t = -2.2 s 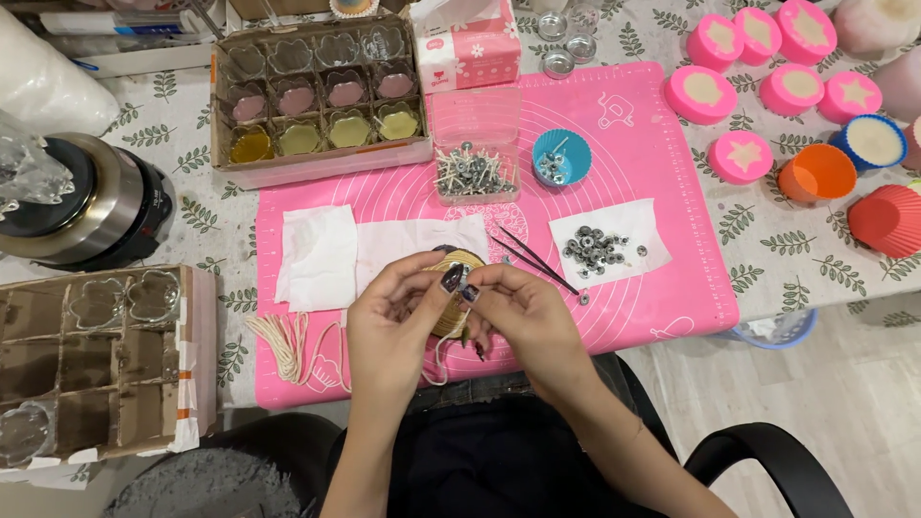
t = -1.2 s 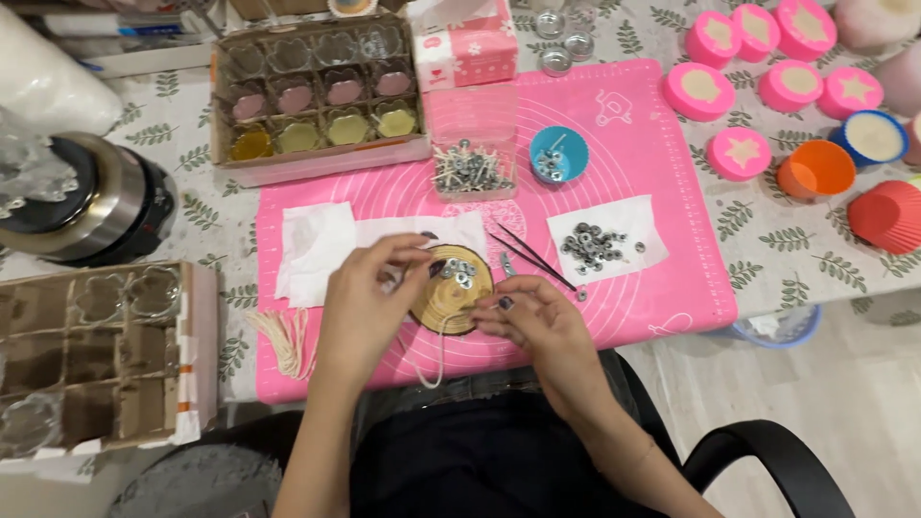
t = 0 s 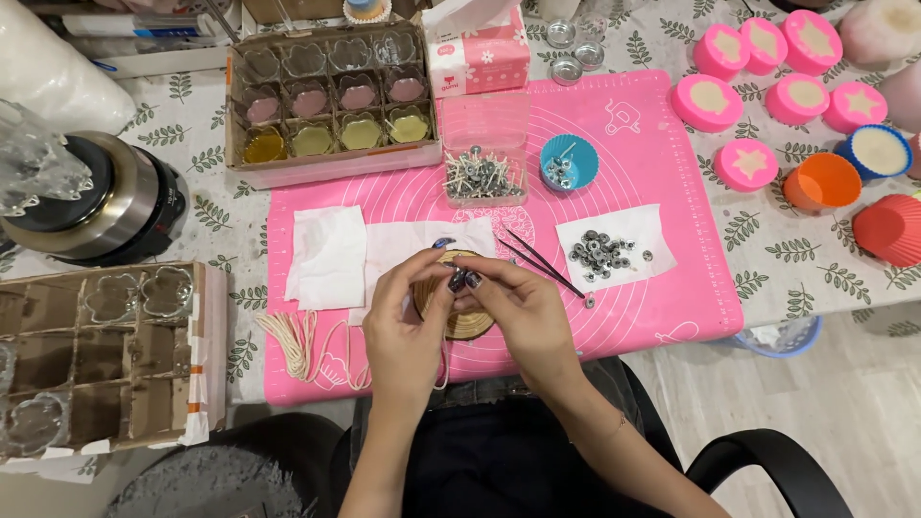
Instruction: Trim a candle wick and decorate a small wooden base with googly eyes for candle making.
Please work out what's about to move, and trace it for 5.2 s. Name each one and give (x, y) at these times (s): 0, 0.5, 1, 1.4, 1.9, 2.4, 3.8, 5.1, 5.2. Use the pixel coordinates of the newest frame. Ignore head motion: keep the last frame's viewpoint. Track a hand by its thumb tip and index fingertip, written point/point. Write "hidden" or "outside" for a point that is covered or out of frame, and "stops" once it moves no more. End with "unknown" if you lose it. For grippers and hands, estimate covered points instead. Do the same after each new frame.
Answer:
small round metal wick tab: (458, 269) (460, 271) (454, 273) (449, 275) hidden hidden hidden (432, 276) (435, 277)
left hand: (448, 285)/(434, 251) (451, 286)/(439, 256) (444, 278)/(431, 252) (432, 278)/(427, 258) (438, 287)/(445, 266) (437, 291)/(446, 267) (428, 308)/(426, 292) (396, 290)/(430, 265) (400, 290)/(435, 268)
right hand: (475, 286)/(458, 261) (476, 289)/(472, 263) (470, 290)/(473, 260) (467, 294)/(465, 269) (468, 285)/(460, 274) (532, 284)/(533, 267) (518, 304)/(517, 289) (493, 311)/(476, 305) (498, 288)/(479, 282)

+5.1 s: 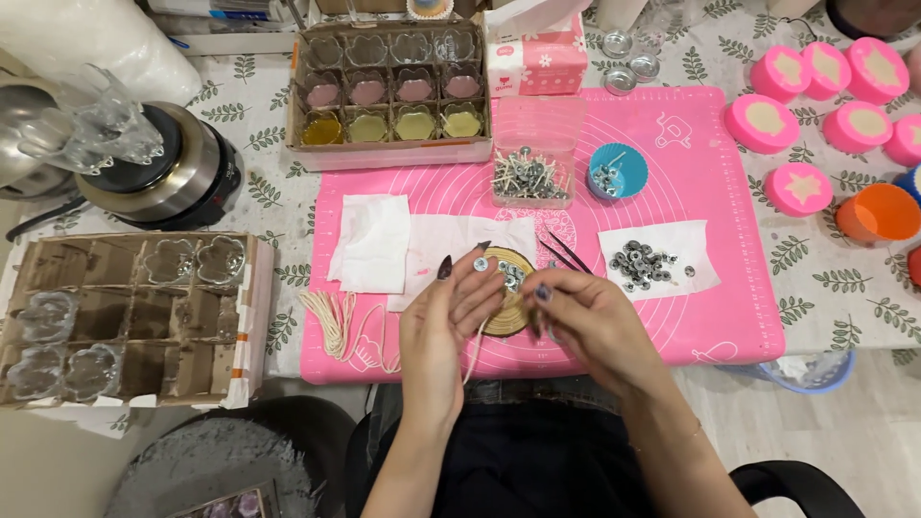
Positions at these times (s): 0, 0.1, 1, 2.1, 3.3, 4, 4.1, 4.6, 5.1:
small light-blue scissors: (569, 306) (569, 306) hidden hidden (576, 301) (574, 299) (576, 297) (509, 329) (501, 319)
long white wick string: (476, 345) (484, 340) (493, 341) (500, 331) (473, 314) (473, 315) (472, 314) (467, 328) (474, 323)
small round metal wick tab: (481, 265) (483, 266) (496, 266) (508, 257) (459, 277) (466, 272) (467, 272) (473, 269) (480, 266)
left hand: (445, 275)/(478, 255) (449, 276)/(483, 257) (466, 276)/(488, 257) (492, 290)/(493, 267) (451, 280)/(441, 253) (459, 277)/(450, 253) (458, 279)/(448, 253) (464, 269)/(445, 242) (471, 272)/(451, 250)
right hand: (539, 305)/(521, 298) (545, 283)/(526, 276) (512, 283)/(514, 273) (514, 281)/(525, 246) (576, 325)/(601, 322) (580, 322)/(597, 300) (578, 319)/(598, 300) (510, 346)/(488, 343) (512, 320)/(482, 342)

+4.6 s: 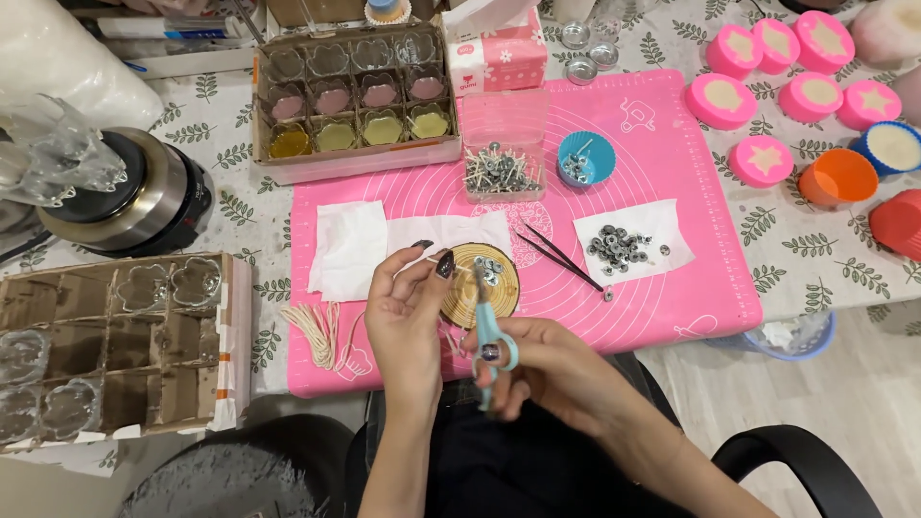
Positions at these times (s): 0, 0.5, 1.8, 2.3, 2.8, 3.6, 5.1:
small light-blue scissors: (488, 331) (478, 323) (567, 281) (543, 288) (536, 266) stops
long white wick string: (450, 334) (457, 329) (473, 333) (473, 333) (470, 336) (454, 290) (451, 309)
small round metal wick tab: (452, 275) (458, 272) (502, 145) hidden hidden hidden hidden
small round metal wick tab: hidden hidden hidden hidden (491, 263) (418, 243) (459, 266)
left hand: (442, 276)/(422, 250) (450, 278)/(429, 258) (485, 156)/(486, 139) (443, 261)/(441, 241) (482, 269)/(490, 230) (412, 250)/(405, 227) (449, 269)/(440, 243)
right hand: (493, 348)/(472, 346) (493, 322)/(466, 346) (563, 306)/(563, 294) (543, 308)/(564, 287) (500, 319)/(493, 294) (481, 284)/(469, 273) (467, 273)/(477, 245)

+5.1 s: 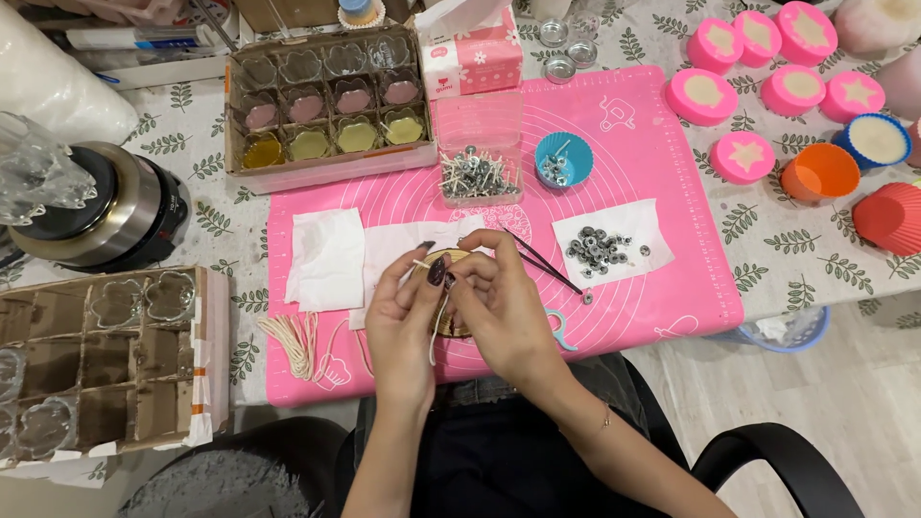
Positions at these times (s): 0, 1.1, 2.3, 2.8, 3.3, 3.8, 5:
small light-blue scissors: (557, 329) (519, 302) (440, 280) (458, 267) (583, 219) (510, 275) (480, 248)
long white wick string: (437, 317) (426, 313) (410, 287) (418, 272) (436, 324) stops
small round metal wick tab: (445, 273) (428, 271) (417, 232) (423, 218) (494, 150) hidden hidden
left hand: (433, 277)/(426, 250) (417, 280)/(404, 255) (402, 241)/(381, 216) (413, 229)/(399, 208) (476, 155)/(473, 140) (429, 273)/(428, 243) (422, 245)/(418, 238)
right hand: (452, 280)/(462, 252) (553, 319)/(551, 309) (450, 252)/(425, 286) (459, 269)/(437, 265) (574, 230)/(550, 207) (517, 300)/(518, 285) (480, 262)/(506, 268)

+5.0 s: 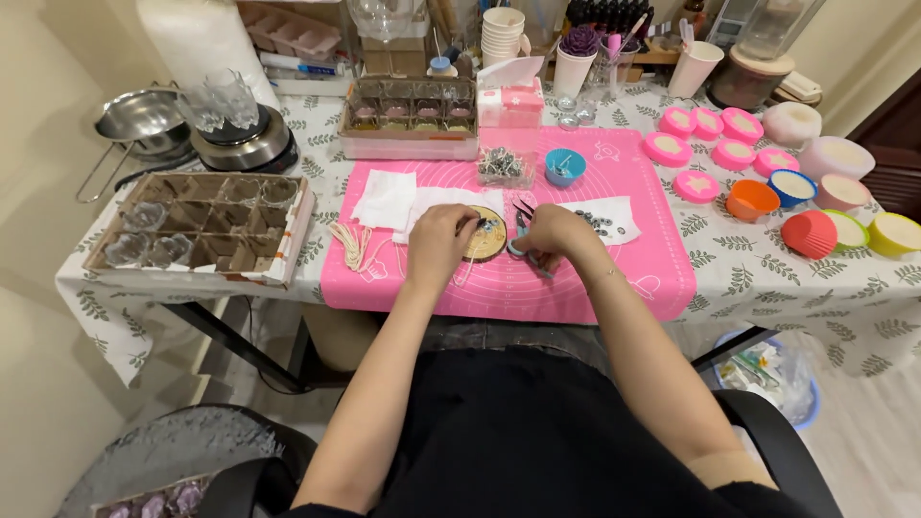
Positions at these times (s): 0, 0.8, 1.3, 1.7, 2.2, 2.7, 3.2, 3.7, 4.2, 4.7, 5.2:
small light-blue scissors: (518, 237) (529, 250) (560, 272) (560, 272) (560, 272) (560, 272) (560, 272) (560, 272) (560, 272) (560, 272) (550, 257)
long white wick string: (468, 269) (468, 269) (468, 269) (475, 277) (481, 244) (482, 244) (482, 242) (481, 243) (481, 242) (480, 239) (483, 252)
left hand: (475, 222)/(472, 217) (452, 209)/(457, 204) (457, 214)/(462, 209) (456, 219)/(462, 213) (467, 221)/(468, 210) (459, 213)/(466, 203) (461, 213)/(469, 204) (466, 217)/(473, 206) stops
right hand: (518, 246)/(540, 253) (523, 247)/(534, 240) (489, 263)/(493, 256) (498, 258)/(509, 229) (495, 209)/(482, 202) (497, 221)/(481, 215) (495, 224)/(494, 219) (490, 219)/(487, 215) (491, 214)/(487, 219) (491, 217)/(495, 202) (502, 227)/(512, 209)

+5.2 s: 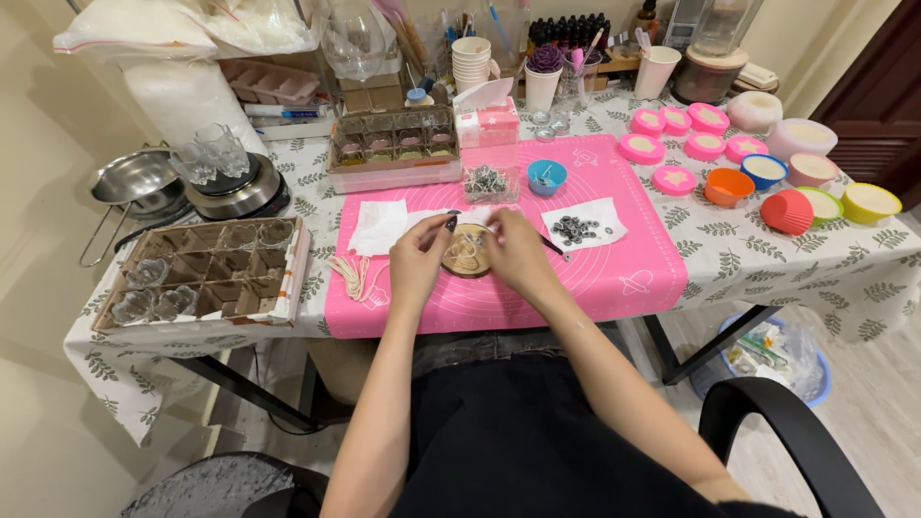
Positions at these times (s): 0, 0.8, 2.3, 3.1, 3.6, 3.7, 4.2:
small light-blue scissors: (521, 259) (508, 247) (481, 221) (459, 246) (462, 171) (458, 165) (459, 113)
long white wick string: (458, 250) (460, 245) (434, 249) (431, 269) hidden hidden hidden
small round metal wick tab: hidden hidden hidden (443, 215) (449, 171) (447, 160) (445, 93)
left hand: (449, 228)/(449, 216) (456, 232)/(453, 215) (430, 216)/(433, 201) (432, 215)/(431, 196) (440, 170)/(432, 160) (439, 162)/(430, 155) (435, 101)/(425, 89)
right hand: (478, 238)/(486, 224) (508, 261)/(535, 243) (488, 220)/(483, 203) (480, 215)/(448, 235) (483, 163)/(446, 187) (479, 161)/(444, 183) (465, 130)/(442, 144)

